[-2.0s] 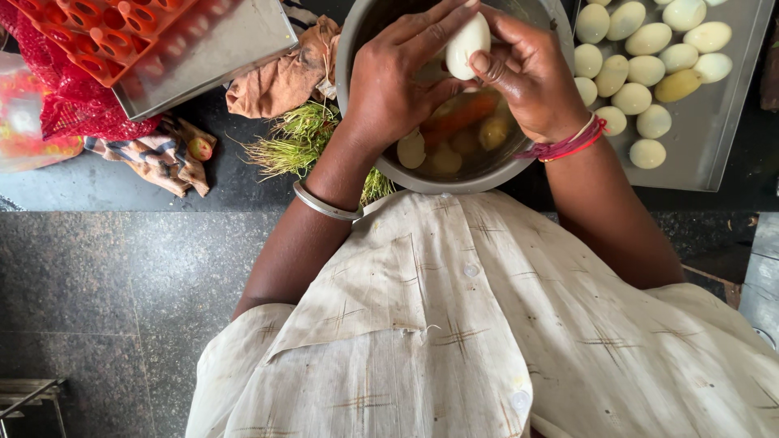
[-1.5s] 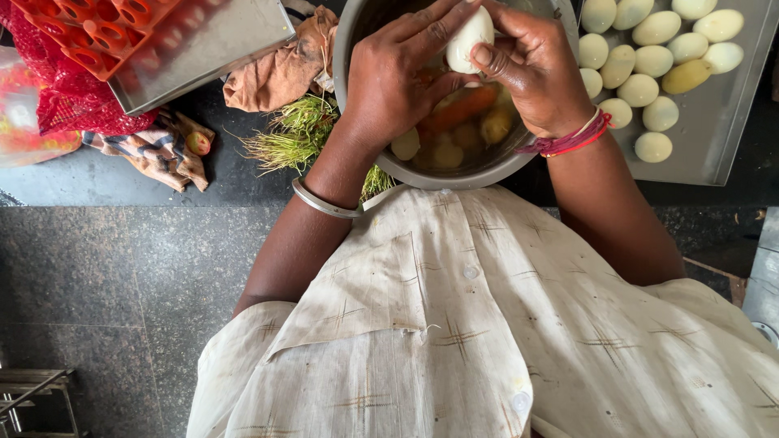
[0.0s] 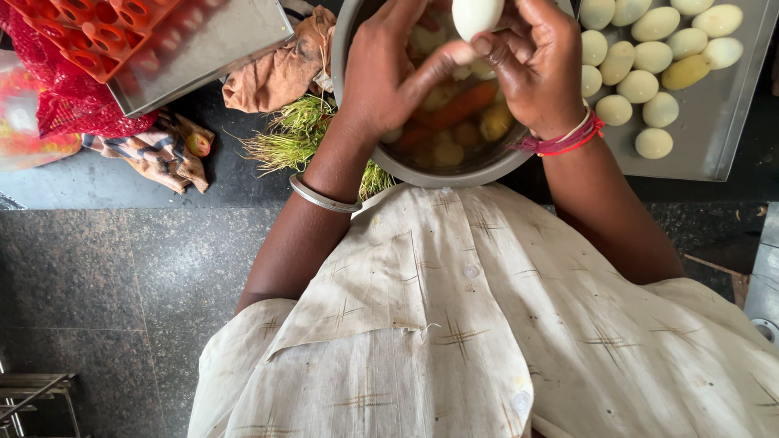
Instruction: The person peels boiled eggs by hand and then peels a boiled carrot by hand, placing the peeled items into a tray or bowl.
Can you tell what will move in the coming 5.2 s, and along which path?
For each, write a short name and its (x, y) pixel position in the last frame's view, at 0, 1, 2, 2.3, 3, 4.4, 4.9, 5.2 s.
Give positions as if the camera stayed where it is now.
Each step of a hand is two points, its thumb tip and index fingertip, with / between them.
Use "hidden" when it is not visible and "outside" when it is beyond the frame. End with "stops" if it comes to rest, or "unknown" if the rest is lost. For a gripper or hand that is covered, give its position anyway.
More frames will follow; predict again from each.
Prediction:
white boiled egg: (477, 15) (464, 27) (457, 19) (458, 21) (460, 30) (451, 22) (451, 32) (442, 29)
left hand: (468, 54)/outside (471, 67)/outside (459, 62)/outside (461, 59)/outside (465, 69)/outside (457, 61)/outside (470, 61)/outside (455, 61)/outside
right hand: (472, 41)/(477, 2) (464, 37)/(463, 23) (468, 39)/outside (466, 34)/outside (463, 28)/(469, 1) (513, 11)/(499, 12) (477, 21)/(472, 13) (496, 4)/outside

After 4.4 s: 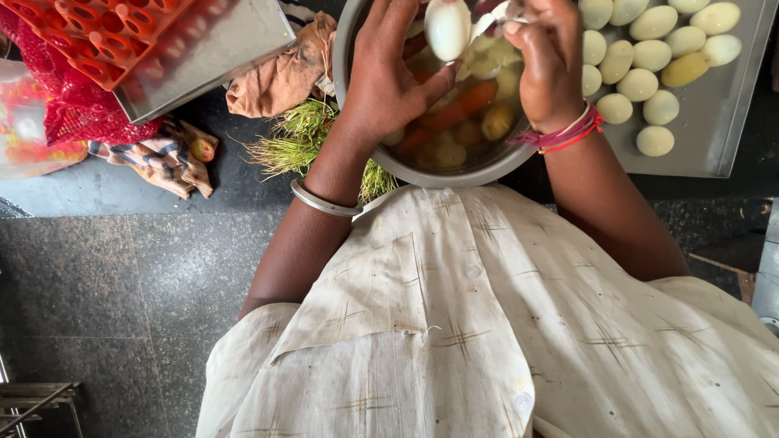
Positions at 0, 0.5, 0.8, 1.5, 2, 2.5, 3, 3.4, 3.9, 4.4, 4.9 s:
white boiled egg: (447, 27) (447, 37) (438, 34) (449, 33) (444, 50) (445, 51) (447, 41) (434, 82) (450, 71) (458, 34) (471, 20)
left hand: (454, 65)/outside (467, 65)/(440, 4) (452, 65)/outside (454, 67)/(446, 0) (462, 82)/(456, 18) (463, 82)/(440, 21) (456, 76)/(456, 3) (422, 93)/(425, 69) (425, 89)/(426, 57) (444, 80)/(419, 50) (458, 48)/outside
right hand: (508, 14)/(494, 16) (472, 25)/(468, 17) (491, 7)/(487, 1) (471, 25)/outside (457, 41)/(456, 18) (453, 39)/(457, 25) outside (481, 89)/(454, 30) (458, 93)/(446, 30) (457, 62)/(449, 28) (482, 11)/(464, 9)

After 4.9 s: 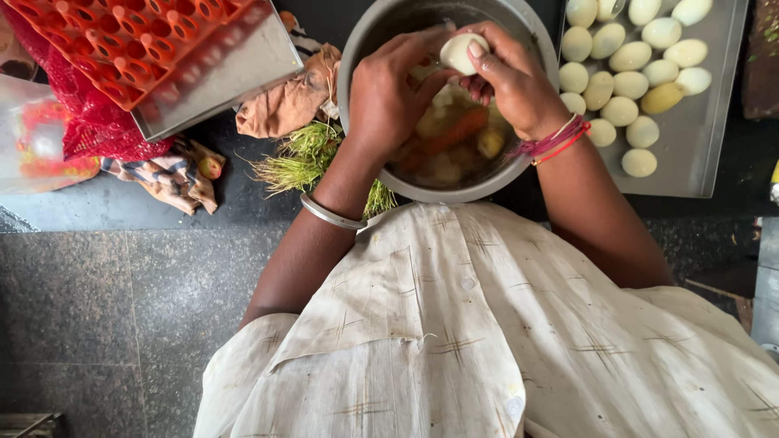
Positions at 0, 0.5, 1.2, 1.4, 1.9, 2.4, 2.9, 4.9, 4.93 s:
white boiled egg: (464, 52) (472, 49) (458, 80) (461, 82) (503, 34) outside (634, 2) outside outside
left hand: (452, 77)/(443, 33) (439, 74)/(439, 57) (462, 105)/(440, 79) (468, 104)/(445, 89) (438, 130)/(450, 130) (444, 123)/(451, 107) (434, 86)/(446, 65) (460, 123)/(454, 102) (459, 124)/(451, 103)
right hand: (473, 45)/(457, 43) (472, 47)/(460, 44) (464, 58)/(454, 63) (463, 50)/(453, 68) (475, 34)/(493, 18) outside outside unknown

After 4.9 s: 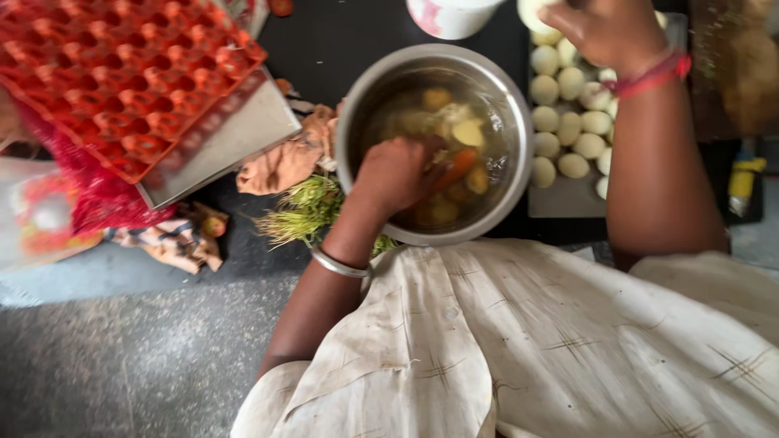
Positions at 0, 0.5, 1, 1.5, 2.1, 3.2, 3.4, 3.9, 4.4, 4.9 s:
white boiled egg: (537, 12) (547, 63) (560, 133) stops
white boiled egg: hidden hidden hidden hidden (434, 164) (454, 120) (452, 122) (443, 113) (435, 103) (437, 108)
left hand: (444, 168)/(438, 151) (415, 114)/(412, 111) (408, 98)/(416, 94) (422, 98)/(420, 95) (432, 107)/(432, 100) (454, 144)/(455, 93) (452, 143)/(455, 99) (450, 135)/(440, 93) (446, 124)/(426, 88) (442, 127)/(427, 95)
right hand: (572, 24)/(575, 5) (504, 90)/(498, 83) (448, 160)/(432, 147) (435, 168)/(426, 155) (439, 155)/(431, 161) (442, 127)/(450, 122) (442, 126)/(446, 119) (443, 123)/(448, 95) (480, 109)/(467, 87) (468, 108)/(465, 93)

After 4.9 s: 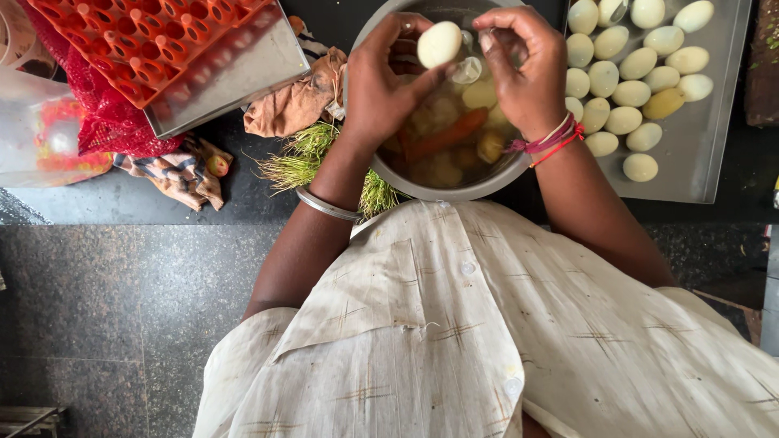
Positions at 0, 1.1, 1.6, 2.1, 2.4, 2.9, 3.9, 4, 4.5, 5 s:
white boiled egg: (439, 44) (431, 45) (436, 55) (462, 81) (466, 76) (474, 68) (649, 22) (637, 48) (630, 42) (630, 42)
left hand: (446, 69)/(428, 27) (421, 38)/(418, 31) (447, 61)/(431, 37) (439, 95)/(426, 55) (422, 134)/(427, 125) (423, 114)/(426, 112) (447, 96)/(445, 81) (445, 85)/(443, 72) (425, 42)/(425, 33) (396, 30)/(414, 21)
right hand: (476, 43)/(474, 24) (455, 77)/(463, 40) (451, 77)/(438, 28) (466, 104)/(462, 63) (477, 125)/(453, 92) (474, 43)/(462, 61) (649, 31)/(653, 10) (645, 52)/(640, 36) (450, 95)/(448, 84) (456, 135)/(448, 129)

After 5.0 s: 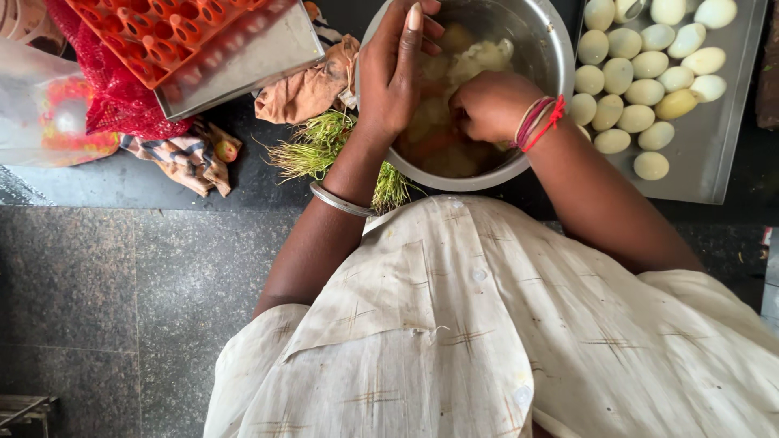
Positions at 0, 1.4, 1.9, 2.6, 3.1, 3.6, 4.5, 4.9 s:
boiled orange carrot: (432, 144) (432, 144) (432, 144) (432, 144) (453, 111) (478, 70) (490, 40) (489, 45)
left hand: (416, 14)/(434, 5) (379, 10)/outside (375, 13)/(402, 16) (393, 16)/(419, 17) (398, 16)/(421, 20) (431, 16)/(438, 8) (470, 71)/(452, 47) (470, 80)/(456, 52)
right hand: (470, 126)/(462, 120) (496, 107)/(482, 74) (477, 89)/(439, 49) (476, 94)/(450, 64) (451, 142)/(428, 109) (488, 95)/(466, 69) (499, 34)/(487, 16) (502, 34)/(491, 23)

